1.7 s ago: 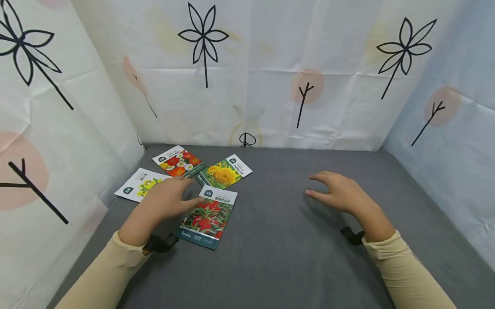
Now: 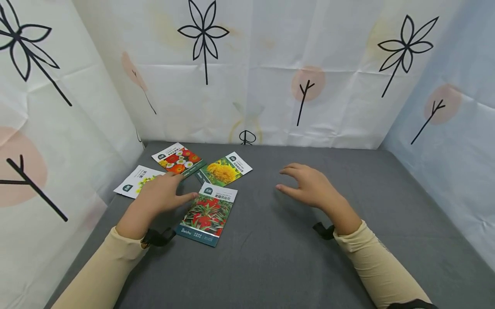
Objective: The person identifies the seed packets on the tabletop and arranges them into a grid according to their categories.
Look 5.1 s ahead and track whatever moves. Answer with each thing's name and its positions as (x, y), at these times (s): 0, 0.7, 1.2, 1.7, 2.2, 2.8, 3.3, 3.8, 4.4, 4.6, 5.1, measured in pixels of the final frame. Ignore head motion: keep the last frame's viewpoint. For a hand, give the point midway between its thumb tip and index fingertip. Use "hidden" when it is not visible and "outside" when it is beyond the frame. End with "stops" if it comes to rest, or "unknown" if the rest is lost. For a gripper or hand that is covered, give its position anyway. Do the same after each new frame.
left hand: (188, 189) (180, 187) (171, 182) (161, 182) (154, 183) stops
right hand: (277, 182) (265, 183) (256, 184) (251, 187) (245, 189) (232, 193) (219, 199) (207, 208) (201, 214) (199, 217) (200, 220)

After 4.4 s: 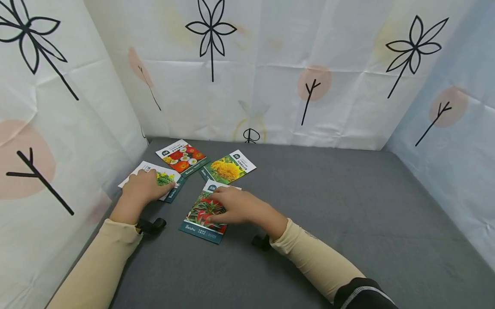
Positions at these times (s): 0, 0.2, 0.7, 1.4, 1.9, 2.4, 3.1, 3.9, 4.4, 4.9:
right hand: (205, 211) (203, 214) (204, 217) (203, 217) (203, 217) (205, 218) (204, 220) stops

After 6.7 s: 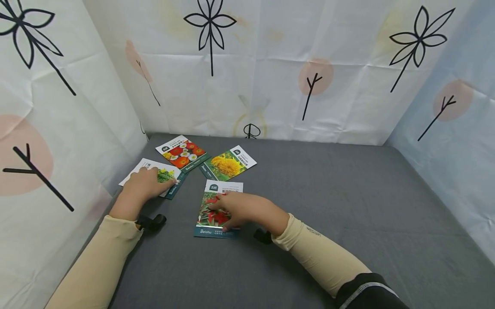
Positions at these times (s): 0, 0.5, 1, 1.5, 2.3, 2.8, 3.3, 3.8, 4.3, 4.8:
red flower seed packet with teal band: (220, 208) (227, 209) (232, 210) (236, 211) (243, 210) stops
right hand: (213, 221) (221, 222) (226, 224) (231, 223) (237, 223) stops

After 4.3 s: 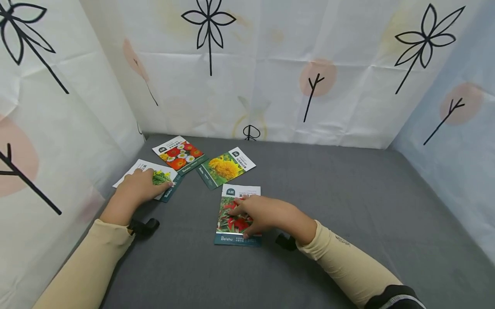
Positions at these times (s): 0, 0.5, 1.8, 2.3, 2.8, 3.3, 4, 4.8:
red flower seed packet with teal band: (240, 214) (241, 213) (243, 213) (245, 214) (247, 214) (250, 214) (254, 215) (261, 215)
right hand: (233, 228) (235, 228) (237, 227) (241, 228) (241, 228) (244, 228) (249, 229) (257, 230)

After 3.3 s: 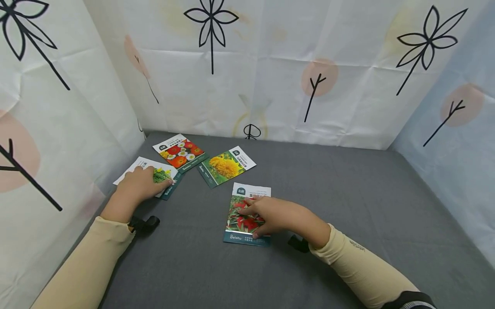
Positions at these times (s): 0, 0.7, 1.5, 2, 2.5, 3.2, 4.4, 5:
red flower seed packet with teal band: (250, 213) (254, 214) (262, 214) (265, 215) (269, 215) (273, 215) (279, 216) (283, 216)
right hand: (244, 227) (249, 228) (257, 229) (261, 229) (264, 228) (269, 229) (276, 230) (280, 229)

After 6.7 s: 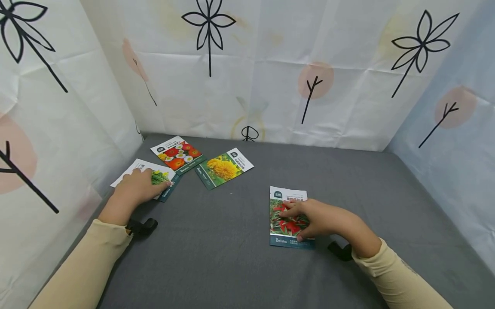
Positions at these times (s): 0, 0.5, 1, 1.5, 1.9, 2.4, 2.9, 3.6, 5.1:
red flower seed packet with teal band: (291, 216) (295, 217) (300, 218) (304, 218) (307, 219) stops
white seed packet with small yellow flowers: (145, 180) (145, 180) (145, 180) (145, 180) (145, 180) (145, 180) (145, 180) (146, 180) (162, 180)
left hand: (155, 181) (155, 180) (155, 180) (156, 180) (156, 180) (155, 180) (155, 180) (156, 179) (171, 181)
right hand: (287, 230) (292, 231) (297, 232) (301, 234) (303, 234) stops

